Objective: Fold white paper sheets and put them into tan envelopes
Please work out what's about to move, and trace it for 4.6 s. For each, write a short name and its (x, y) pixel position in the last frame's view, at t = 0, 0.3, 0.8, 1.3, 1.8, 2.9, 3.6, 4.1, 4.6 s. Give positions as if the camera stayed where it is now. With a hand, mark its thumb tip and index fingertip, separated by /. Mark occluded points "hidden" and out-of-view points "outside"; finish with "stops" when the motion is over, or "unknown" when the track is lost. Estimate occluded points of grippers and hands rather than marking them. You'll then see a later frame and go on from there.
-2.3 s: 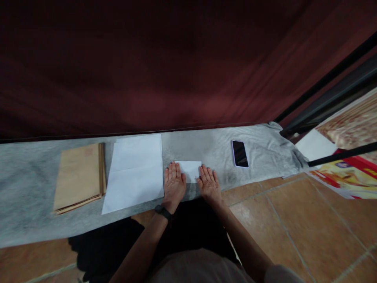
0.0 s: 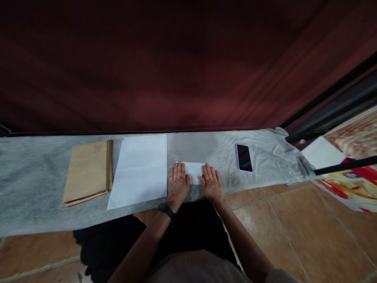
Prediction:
left hand: (187, 177)/(183, 164) (202, 181)/(201, 169) (197, 182)/(191, 168) (189, 180)/(185, 167) (186, 181)/(185, 168) (199, 180)/(197, 167) (191, 176)/(185, 164) (185, 177)/(182, 165) (187, 178)/(180, 166)
right hand: (202, 178)/(204, 167) (204, 179)/(203, 168) (202, 178)/(204, 167) (202, 177)/(204, 166) (189, 180)/(190, 169) (202, 181)/(203, 169) (201, 180)/(203, 168) (191, 180)/(191, 168) (198, 182)/(200, 170)

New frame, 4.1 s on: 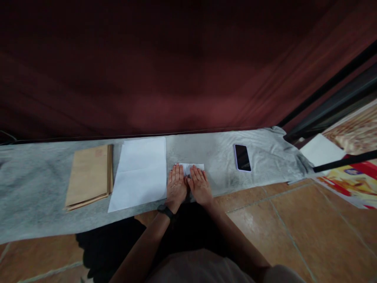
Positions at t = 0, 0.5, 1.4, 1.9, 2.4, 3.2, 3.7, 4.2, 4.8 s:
left hand: (184, 178)/(181, 167) (186, 179)/(179, 168) (184, 182)/(180, 171) (184, 180)/(180, 169) (176, 178)/(172, 166) (185, 180)/(176, 169) (179, 179)/(175, 162) (189, 180)/(189, 169) (193, 186)/(186, 172)
right hand: (190, 181)/(190, 169) (197, 182)/(199, 170) (201, 183)/(204, 171) (201, 183)/(204, 171) (200, 184)/(202, 172) (198, 174)/(197, 172) (199, 179)/(198, 169) (194, 181)/(191, 171) (199, 181)/(200, 169)

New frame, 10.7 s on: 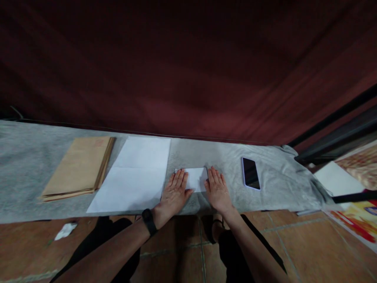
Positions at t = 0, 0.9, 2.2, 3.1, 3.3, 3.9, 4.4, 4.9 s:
folded white paper: (191, 180) (191, 174) (192, 173) (196, 174) (194, 174) (186, 176) (191, 178) (192, 178)
left hand: (191, 190)/(187, 174) (190, 183)/(187, 169) (190, 184)/(190, 170) (186, 180)/(182, 167) (186, 180)/(182, 167) (139, 158)/(126, 148) (95, 168)/(61, 171) unknown
right hand: (205, 183)/(207, 171) (199, 180)/(200, 169) (198, 186)/(200, 173) (206, 176)/(206, 173) (205, 176)/(206, 174) (196, 179)/(198, 166) (193, 183)/(194, 172) (192, 177)/(191, 167)

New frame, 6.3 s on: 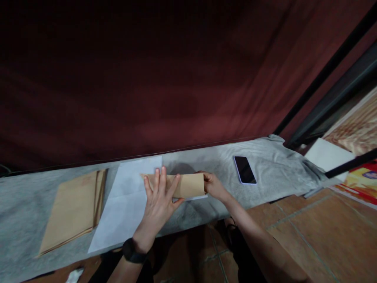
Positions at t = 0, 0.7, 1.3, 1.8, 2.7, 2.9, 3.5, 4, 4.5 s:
folded white paper: (193, 197) (193, 197) (193, 197) (193, 197) (187, 186) (197, 163) (192, 177) (195, 178) hidden
tan envelope: (174, 186) (180, 186) (179, 190) (162, 184) (151, 191) (151, 189) (152, 187) (169, 187) (172, 187)
left hand: (185, 199)/(180, 176) (180, 198)/(181, 174) (180, 201)/(183, 179) (168, 194)/(164, 171) (155, 204)/(153, 176) (156, 204)/(153, 176) (159, 198)/(154, 173) (174, 200)/(172, 174) (177, 201)/(177, 174)
right hand: (198, 183)/(192, 182) (203, 177)/(201, 174) (199, 190)/(196, 192) (203, 175)/(199, 174) (202, 182)/(203, 180) (211, 169)/(215, 168) (207, 175)/(206, 176) (194, 180)/(194, 184) (194, 183)/(195, 176)

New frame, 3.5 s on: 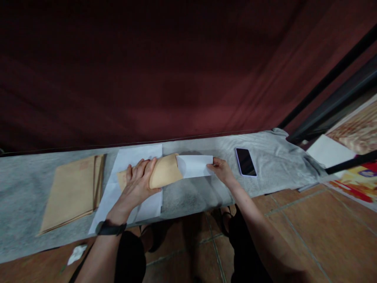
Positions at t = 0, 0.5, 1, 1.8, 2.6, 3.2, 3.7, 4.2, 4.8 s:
tan envelope: (151, 174) (168, 175) (172, 175) (188, 158) (187, 162) (190, 164) stops
left hand: (159, 185)/(154, 160) (173, 188)/(172, 162) (176, 189)/(177, 163) (188, 172)/(174, 162) (193, 178)/(184, 165) (183, 178)/(185, 166) (189, 186)/(196, 175) (191, 188)/(195, 175) (203, 188)/(204, 174)
right hand: (208, 166)/(207, 166) (195, 170)/(194, 173) (194, 173)/(195, 166) (205, 170)/(204, 167) (202, 176)/(201, 171) (201, 183)/(194, 178) (203, 181)/(196, 175) (196, 193)/(196, 179) (204, 190)/(201, 177)

